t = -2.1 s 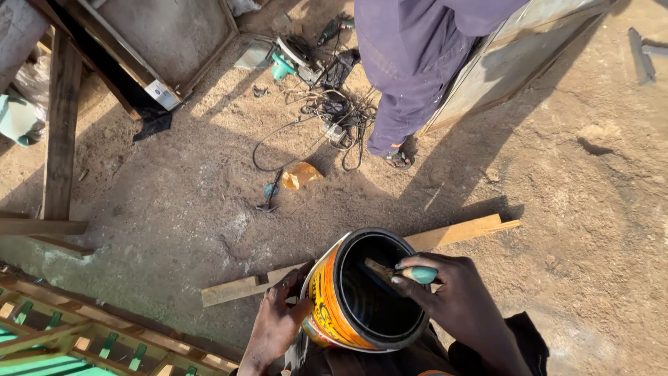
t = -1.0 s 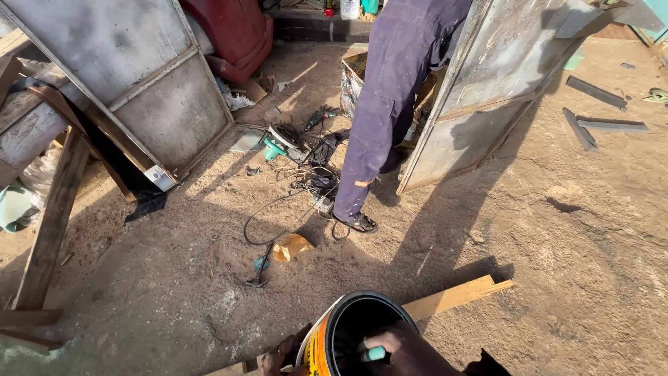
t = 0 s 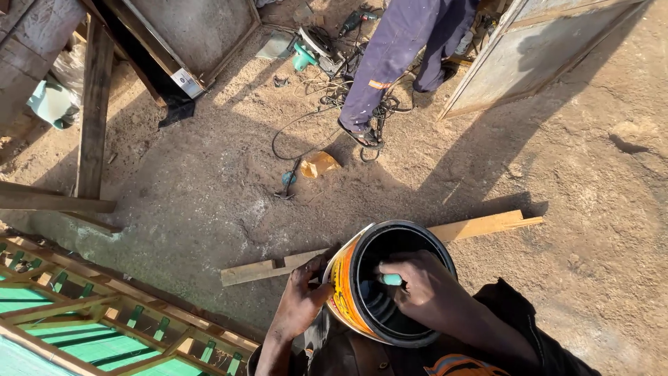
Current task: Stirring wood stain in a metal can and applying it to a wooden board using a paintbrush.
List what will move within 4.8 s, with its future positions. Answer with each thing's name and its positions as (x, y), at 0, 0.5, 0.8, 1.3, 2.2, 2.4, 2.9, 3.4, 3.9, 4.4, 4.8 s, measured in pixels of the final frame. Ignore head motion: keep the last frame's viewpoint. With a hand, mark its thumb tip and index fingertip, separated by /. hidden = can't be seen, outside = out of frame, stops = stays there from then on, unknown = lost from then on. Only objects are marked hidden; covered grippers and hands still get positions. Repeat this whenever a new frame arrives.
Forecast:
yellow-orange metal stain can: (388, 284) (380, 284) (378, 283) (382, 287) (374, 283) (382, 286) (381, 288) (380, 288) (386, 295) (380, 294) (380, 293)
wooden paintbrush with teal-tipped handle: (380, 280) (378, 286) (369, 290) (372, 281) (372, 292) (370, 284) (374, 300) (375, 277) (368, 294) (375, 304) (379, 296)
left hand: (330, 287)/(348, 259) (324, 292)/(345, 269) (321, 292)/(335, 281) (322, 291)/(340, 268) (317, 291)/(337, 271) (319, 293)/(334, 282) (323, 296)/(344, 266) (325, 297)/(340, 286) (325, 303)/(347, 270) (323, 304)/(344, 276) (323, 303)/(344, 275)
right hand: (399, 286)/(376, 266) (394, 289)/(386, 278) (400, 292)/(378, 278) (390, 285)/(371, 275) (395, 293)/(383, 290) (388, 288)/(369, 279) (397, 298)/(390, 300) (403, 288)/(378, 275) (390, 298)/(374, 296) (398, 303)/(386, 302) (402, 298)/(384, 290)

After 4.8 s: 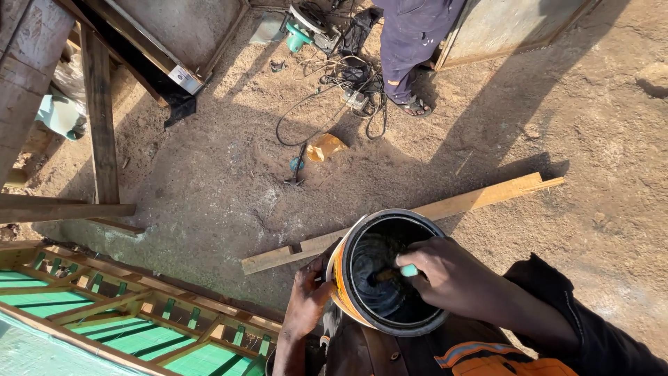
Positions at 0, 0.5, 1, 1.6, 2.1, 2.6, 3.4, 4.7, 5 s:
yellow-orange metal stain can: (388, 273) (395, 274) (391, 274) (368, 276) (260, 291) (117, 319) (38, 202) outside outside
wooden paintbrush with teal-tipped handle: (388, 275) (381, 261) (383, 276) (381, 250) (251, 264) (98, 294) (21, 184) outside outside
left hand: (332, 288)/(351, 257) (335, 288)/(353, 262) (335, 287)/(353, 256) (312, 305)/(324, 269) (218, 326)/(222, 286) (79, 366)/(93, 322) (22, 240)/(23, 234) outside outside
right hand: (411, 275)/(393, 269) (410, 269)/(385, 263) (414, 276)/(389, 269) (400, 248)/(398, 236) (271, 267)/(254, 257) (113, 296)/(105, 292) (20, 172)/(23, 163) outside outside

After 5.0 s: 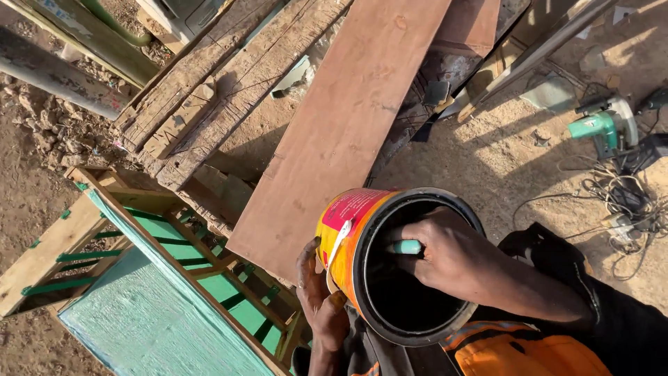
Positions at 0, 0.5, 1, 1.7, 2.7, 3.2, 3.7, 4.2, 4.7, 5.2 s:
yellow-orange metal stain can: (399, 264) (392, 255) (360, 229) (334, 223) (332, 218) (325, 184) (313, 174) (308, 169) (313, 178) (310, 185)
wooden paintbrush with teal-tipped handle: (390, 248) (376, 247) (388, 227) (370, 197) (356, 204) (348, 164) (357, 143) (372, 119) (379, 109) (378, 112)
left hand: (339, 289)/(318, 241) (328, 278)/(309, 231) (308, 277)/(293, 233) (289, 284)/(269, 243) (288, 277)/(266, 238) (287, 245)/(263, 215) (285, 238)/(258, 212) (287, 233)/(255, 212) (287, 242)/(253, 218) (281, 242)/(253, 221)
right hand: (402, 260)/(385, 253) (382, 259)/(377, 256) (412, 231)/(405, 211) (391, 204)/(389, 183) (371, 208)/(368, 183) (356, 176)/(370, 144) (364, 125)/(382, 102) (392, 101)/(404, 76) (404, 76)/(408, 76) (397, 75)/(403, 80)

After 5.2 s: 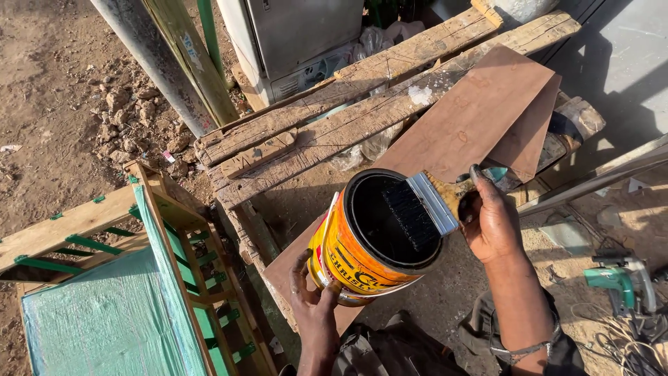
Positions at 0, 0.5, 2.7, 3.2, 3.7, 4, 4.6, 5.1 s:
yellow-orange metal stain can: (376, 236) (375, 236) outside outside outside outside (379, 257) (418, 208)
wooden paintbrush with teal-tipped handle: (447, 195) (449, 193) hidden hidden hidden outside (376, 227) (491, 151)
left hand: (337, 278)/(311, 252) (339, 276)/(311, 252) outside outside outside outside (378, 327)/(281, 353) (404, 262)/(326, 262)

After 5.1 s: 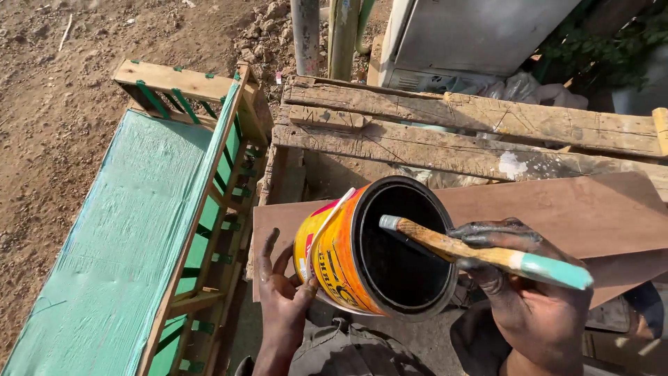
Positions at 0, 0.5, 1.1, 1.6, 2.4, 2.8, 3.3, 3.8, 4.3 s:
yellow-orange metal stain can: (374, 249) (383, 254) (432, 258) (420, 262) (408, 281) (432, 307) (427, 295) (408, 288) (406, 280)
wooden paintbrush with teal-tipped handle: (453, 247) (497, 262) (518, 274) (527, 262) (460, 285) (495, 307) (515, 322) (496, 296) (514, 281)
left hand: (316, 277)/(274, 232) (330, 274)/(299, 227) (379, 275)/(338, 225) (367, 285)/(328, 235) (358, 297)/(313, 243) (380, 309)/(340, 250) (369, 306)/(337, 252) (349, 309)/(317, 257) (347, 305)/(316, 258)
right hand: (468, 263)/(478, 239) (510, 285)/(513, 266) (554, 288)/(557, 279) (572, 255)/(565, 255) (467, 289)/(479, 280) (504, 317)/(512, 301) (547, 353)/(559, 331) (536, 310)/(544, 297) (565, 287)/(562, 301)

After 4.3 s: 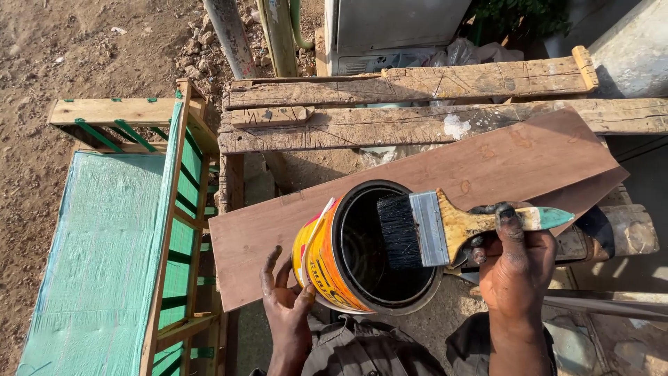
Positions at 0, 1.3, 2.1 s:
yellow-orange metal stain can: (367, 249) (362, 245) (302, 236)
wooden paintbrush with teal-tipped handle: (461, 225) (442, 224) (462, 211)
left hand: (313, 285)/(279, 248) (317, 279)/(275, 246) (259, 288)/(226, 263)
right hand: (503, 218)/(505, 233) (469, 226)/(471, 228) (493, 202)/(477, 207)

